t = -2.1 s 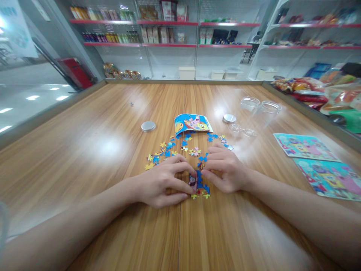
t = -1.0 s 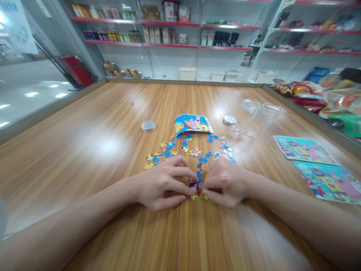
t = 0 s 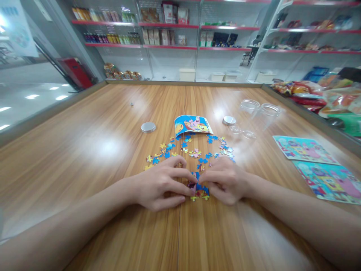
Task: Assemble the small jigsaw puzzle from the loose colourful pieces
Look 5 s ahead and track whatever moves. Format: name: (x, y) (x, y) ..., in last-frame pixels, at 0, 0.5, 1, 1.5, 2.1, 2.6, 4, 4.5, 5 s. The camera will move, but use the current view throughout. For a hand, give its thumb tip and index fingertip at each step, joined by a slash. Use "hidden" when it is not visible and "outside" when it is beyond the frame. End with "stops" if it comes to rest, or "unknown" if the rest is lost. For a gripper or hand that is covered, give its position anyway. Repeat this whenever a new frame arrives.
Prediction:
left hand: (183, 200)/(195, 199) (182, 199)/(193, 199) (183, 197)/(194, 199) (182, 196)/(194, 198) (180, 196)/(195, 198) (181, 197)/(201, 189) (184, 187)/(197, 176) stops
right hand: (211, 184)/(200, 187) (211, 185)/(203, 190) (215, 192)/(204, 199) (218, 203)/(220, 205) (237, 232)/(227, 229) (247, 226)/(221, 203) (236, 195)/(214, 171) (232, 200)/(211, 161) (233, 195)/(213, 160)

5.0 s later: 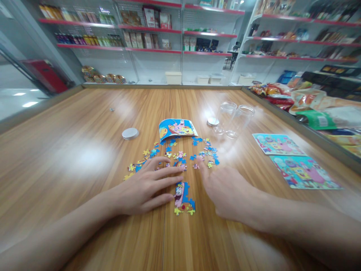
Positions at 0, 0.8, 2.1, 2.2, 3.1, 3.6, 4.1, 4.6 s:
left hand: (169, 196)/(184, 180) (161, 180)/(177, 180) stops
right hand: (219, 196)/(198, 162) (204, 144)/(208, 147) (207, 148)/(211, 149) (207, 148)/(210, 149) (210, 148)/(210, 149) (211, 148)/(213, 149) (215, 143)/(215, 144) (212, 147)/(215, 148)

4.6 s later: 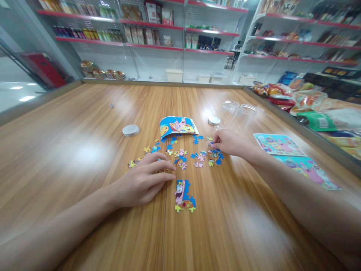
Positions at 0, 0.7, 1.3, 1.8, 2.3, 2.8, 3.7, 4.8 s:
blue and pink jigsaw piece: hidden (211, 147) (202, 147) (200, 148) (200, 147) (179, 189) (173, 202) (174, 207)
left hand: (164, 178)/(177, 180) (163, 179)/(176, 179) (163, 179)/(176, 179) (164, 179)/(176, 180) (163, 179)/(176, 180) (175, 189)/(176, 189) (172, 205)/(178, 202) (172, 212)/(173, 210)
right hand: (213, 146)/(216, 147) (212, 146)/(213, 146) (204, 147)/(206, 147) (202, 149)/(203, 149) (203, 148)/(202, 147) (184, 189)/(169, 172) (185, 195)/(176, 185) (186, 195)/(173, 183)

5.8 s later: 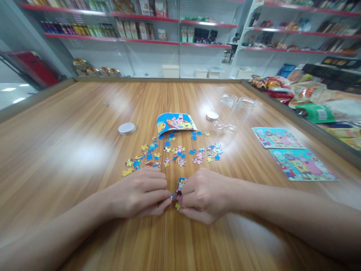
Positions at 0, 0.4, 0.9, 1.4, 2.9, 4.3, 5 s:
partly assembled jigsaw section: (180, 192) (189, 192) stops
blue and pink jigsaw piece: (173, 196) (171, 180) hidden hidden hidden hidden hidden
pink jigsaw piece: (197, 160) (197, 161) (196, 162) (196, 164) (181, 199) stops
left hand: (169, 197)/(165, 200) (166, 185)/(167, 187) (167, 201)/(184, 198) (168, 202)/(184, 198) (160, 203)/(181, 204) (162, 202)/(185, 201) (164, 201)/(184, 202)
right hand: (184, 209)/(195, 209) (197, 167)/(201, 170) (203, 158)/(202, 158) (204, 158)/(204, 158) (196, 189)/(195, 188) (192, 186)/(196, 192) (190, 191)/(198, 192)

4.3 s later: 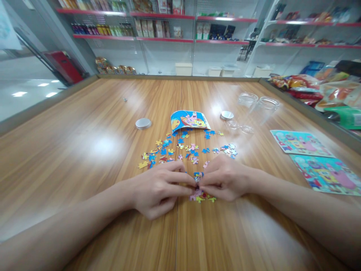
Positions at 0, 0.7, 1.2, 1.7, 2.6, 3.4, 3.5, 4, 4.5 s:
right hand: (204, 185)/(209, 191) (202, 190)/(210, 192) (198, 188)/(200, 191) (198, 189)/(204, 189) (202, 188)/(209, 191) (204, 190)/(208, 194) stops

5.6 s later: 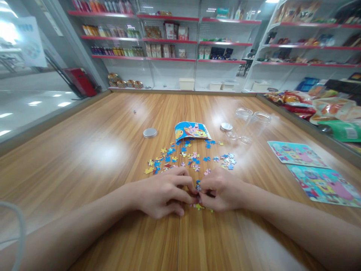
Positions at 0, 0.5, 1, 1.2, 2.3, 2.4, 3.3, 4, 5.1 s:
left hand: (186, 214)/(197, 208) (187, 213)/(197, 208) (185, 212)/(196, 208) (185, 211)/(194, 208) (186, 211)/(194, 209) (185, 212)/(194, 209) (182, 179)/(194, 177) (182, 184)/(194, 179) (184, 198)/(197, 196)
right hand: (204, 195)/(209, 200) (205, 195)/(209, 200) (205, 196)/(207, 201) (205, 196)/(208, 200) (207, 174)/(220, 184) (207, 175)/(219, 184) (203, 167)/(199, 164) (200, 167)/(196, 161) (197, 167)/(193, 164)

